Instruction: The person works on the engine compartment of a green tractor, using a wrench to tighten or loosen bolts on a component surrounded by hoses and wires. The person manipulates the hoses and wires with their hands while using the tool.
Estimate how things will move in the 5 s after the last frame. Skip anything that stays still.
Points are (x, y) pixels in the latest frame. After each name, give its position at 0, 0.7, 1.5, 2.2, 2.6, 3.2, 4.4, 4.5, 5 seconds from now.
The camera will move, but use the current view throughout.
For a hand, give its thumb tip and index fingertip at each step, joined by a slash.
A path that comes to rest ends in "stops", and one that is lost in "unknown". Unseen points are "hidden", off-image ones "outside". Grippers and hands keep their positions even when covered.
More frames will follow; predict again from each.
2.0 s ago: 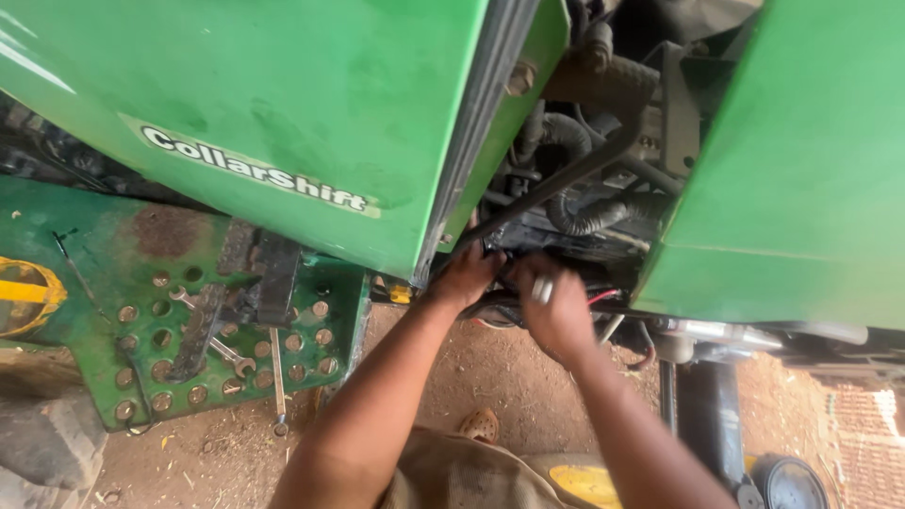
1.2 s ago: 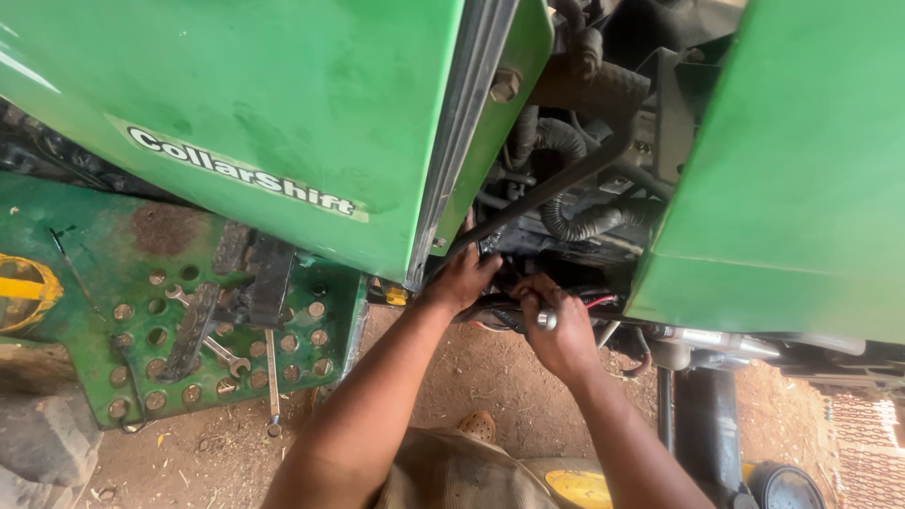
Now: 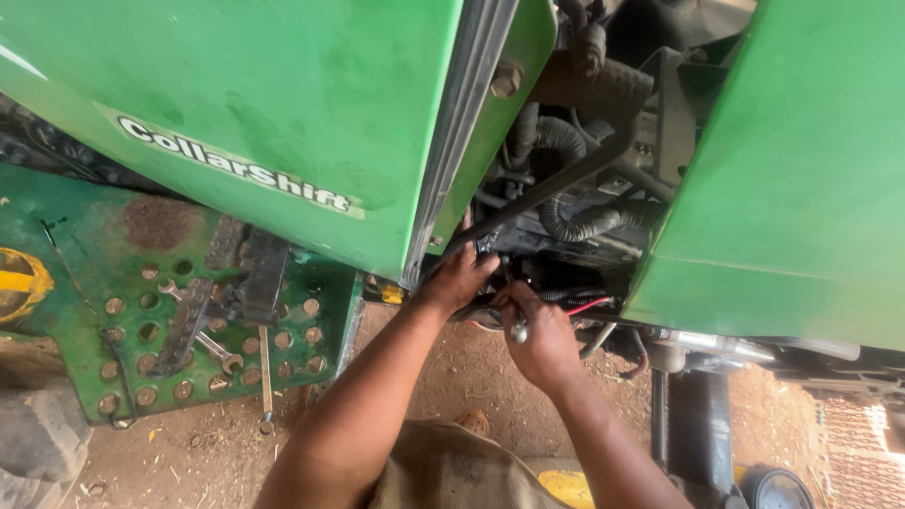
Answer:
long steel ring wrench: (512, 301) (523, 295) (529, 277) (517, 297) (530, 263) (535, 261) (523, 284) (525, 294) (516, 299)
right hand: (513, 309)/(505, 302) (522, 296)/(514, 291) (529, 269)/(522, 269) (516, 299)/(505, 289) (533, 255)/(533, 255) (529, 257)/(521, 258) (524, 276)/(526, 266) (526, 282)/(531, 266) (520, 298)/(514, 297)

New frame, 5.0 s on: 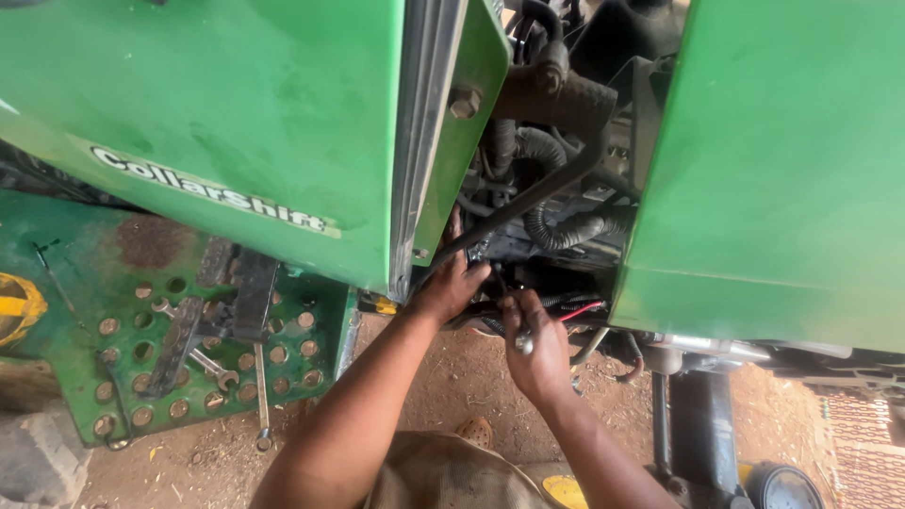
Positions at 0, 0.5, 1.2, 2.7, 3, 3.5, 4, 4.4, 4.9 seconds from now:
long steel ring wrench: (511, 305) (522, 267) (506, 302) (502, 303) (514, 265) (510, 303) (511, 290) (509, 303) (520, 278)
right hand: (514, 304)/(508, 304) (526, 253)/(529, 252) (512, 301)/(506, 299) (501, 306)/(499, 301) (514, 264)/(515, 264) (511, 308)/(509, 307) (513, 285)/(511, 287) (512, 309)/(508, 305) (515, 267)/(508, 267)

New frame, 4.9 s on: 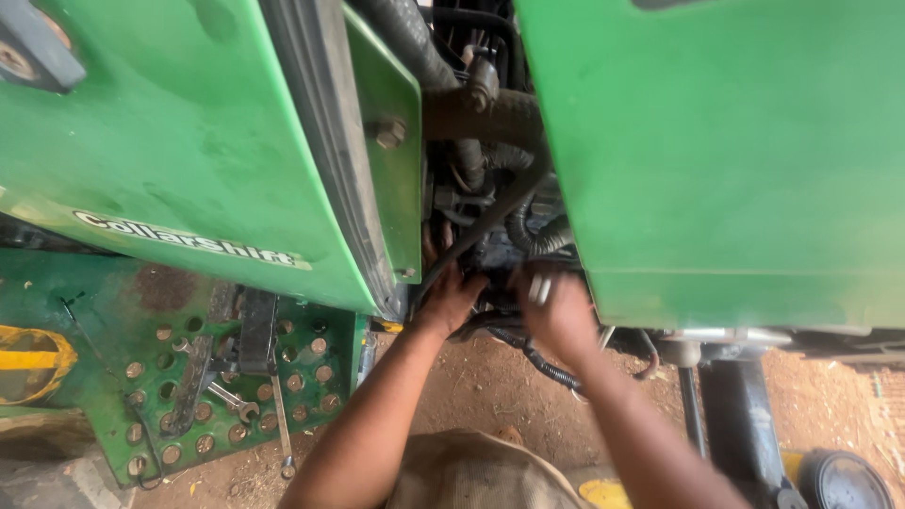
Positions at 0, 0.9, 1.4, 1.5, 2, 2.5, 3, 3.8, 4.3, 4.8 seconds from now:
long steel ring wrench: (523, 283) (545, 409) (458, 359) (451, 369) (544, 344) (557, 315) (564, 317) (565, 294) (533, 276) (537, 277)
left hand: (486, 279)/(443, 223) (499, 393)/(503, 364) (444, 410)/(454, 412) (452, 399)/(465, 395) (547, 352)/(571, 363) (449, 387)/(451, 378) (344, 471)/(341, 482) (352, 462)/(347, 474) (343, 474)/(339, 481) (338, 495)/(338, 497)
right hand: (517, 273)/(511, 273) (572, 378)/(553, 400) (475, 409)/(470, 385) (473, 419)/(470, 387) (579, 412)/(578, 389) (564, 319)/(563, 311) (556, 325)/(550, 314) (572, 286)/(555, 284) (543, 269)/(534, 268) (560, 269)/(545, 271)

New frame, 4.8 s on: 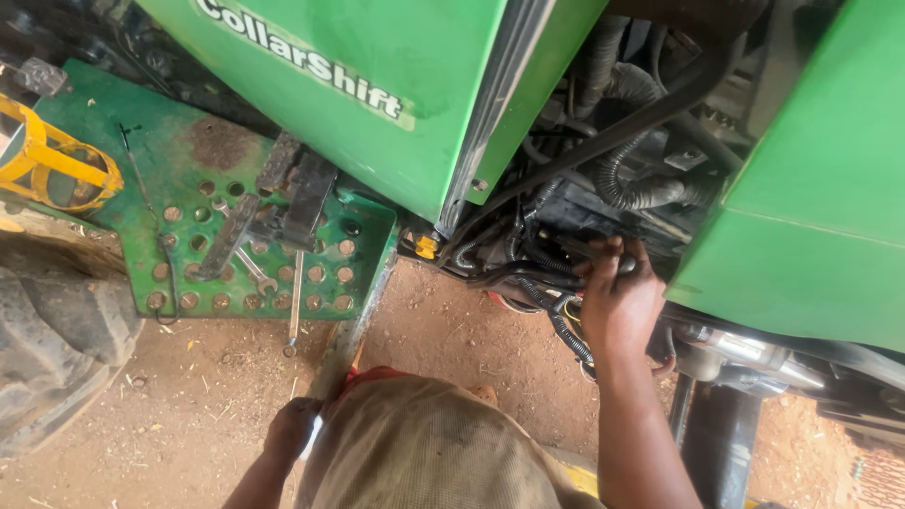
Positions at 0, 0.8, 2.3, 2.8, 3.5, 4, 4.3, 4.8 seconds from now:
long steel ring wrench: (585, 250) (573, 271) (562, 275) (582, 238) (556, 272) (601, 242) (556, 328) (281, 306)
left hand: (324, 395)/(322, 396) (319, 387)/(315, 390) (323, 396)/(320, 401) (324, 387)/(323, 394) (316, 397)/(316, 400) (318, 405)/(317, 411) (379, 363)/(346, 321) (300, 345)/(294, 343)
right hand: (613, 249)/(595, 248) (566, 298)/(573, 292) (573, 296)/(574, 294) (597, 234)/(599, 231) (567, 296)/(571, 284) (628, 248)/(634, 240) (610, 330)/(590, 309) (455, 338)/(448, 323)

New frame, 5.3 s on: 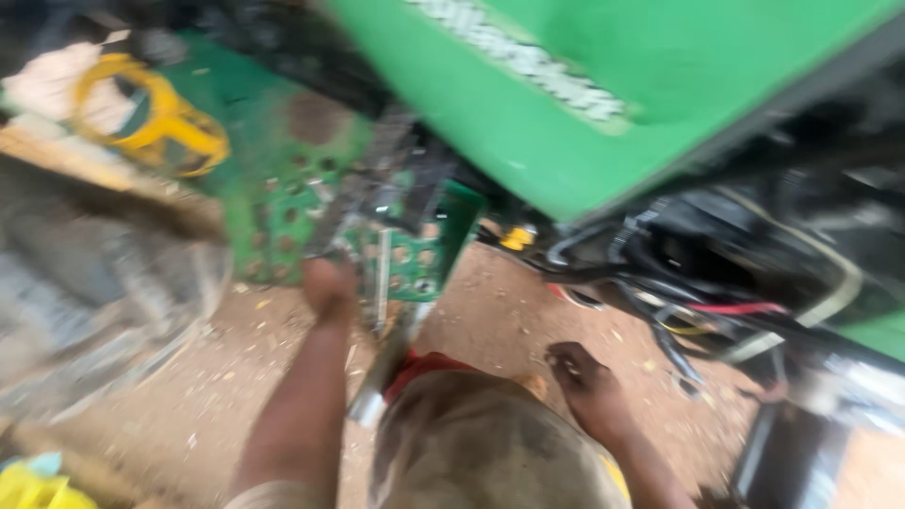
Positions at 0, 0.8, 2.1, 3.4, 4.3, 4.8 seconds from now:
short open-ended spanner: (335, 243) (482, 327) (619, 335) (700, 256) stops
left hand: (346, 250)/(335, 253) (456, 342)/(461, 345) (534, 341)/(538, 325) (383, 379)/(380, 387) (382, 379)/(380, 381) (384, 367)/(382, 369)
right hand: (554, 364)/(554, 353) (547, 363)/(542, 344) (622, 336)/(610, 333) (712, 258)/(714, 270) (698, 256)/(696, 260) (700, 257)/(685, 248)

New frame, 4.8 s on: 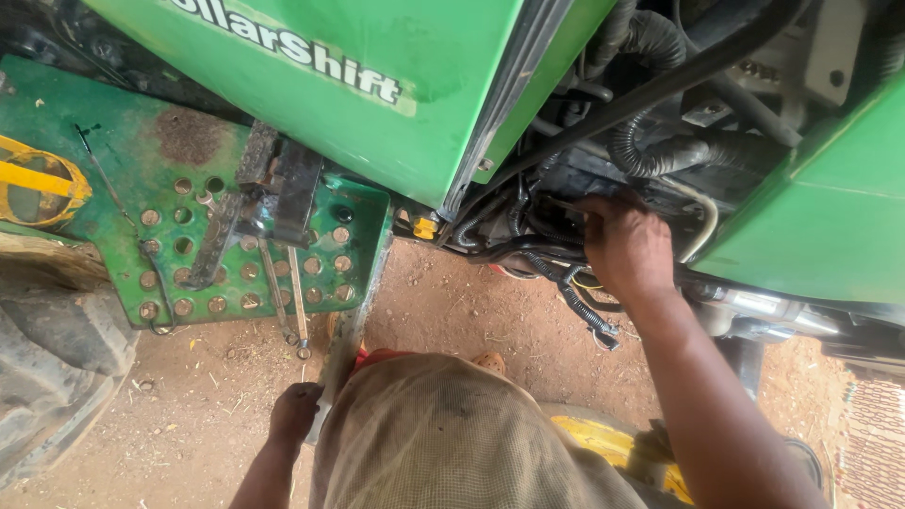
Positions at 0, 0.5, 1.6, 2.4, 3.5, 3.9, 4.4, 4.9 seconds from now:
left hand: (325, 380)/(324, 382) (328, 381)/(325, 385) (322, 390)/(320, 393) (324, 396)/(322, 398) (324, 396)/(322, 398) (325, 399)/(326, 402) (322, 402)/(321, 406) (321, 398)/(322, 398)
right hand: (593, 215)/(581, 208) (589, 228)/(568, 209) (590, 213)/(587, 200) (618, 214)/(597, 206) (619, 229)/(614, 220) (614, 228)/(615, 222) (614, 228)/(616, 220) (611, 229)/(603, 224)

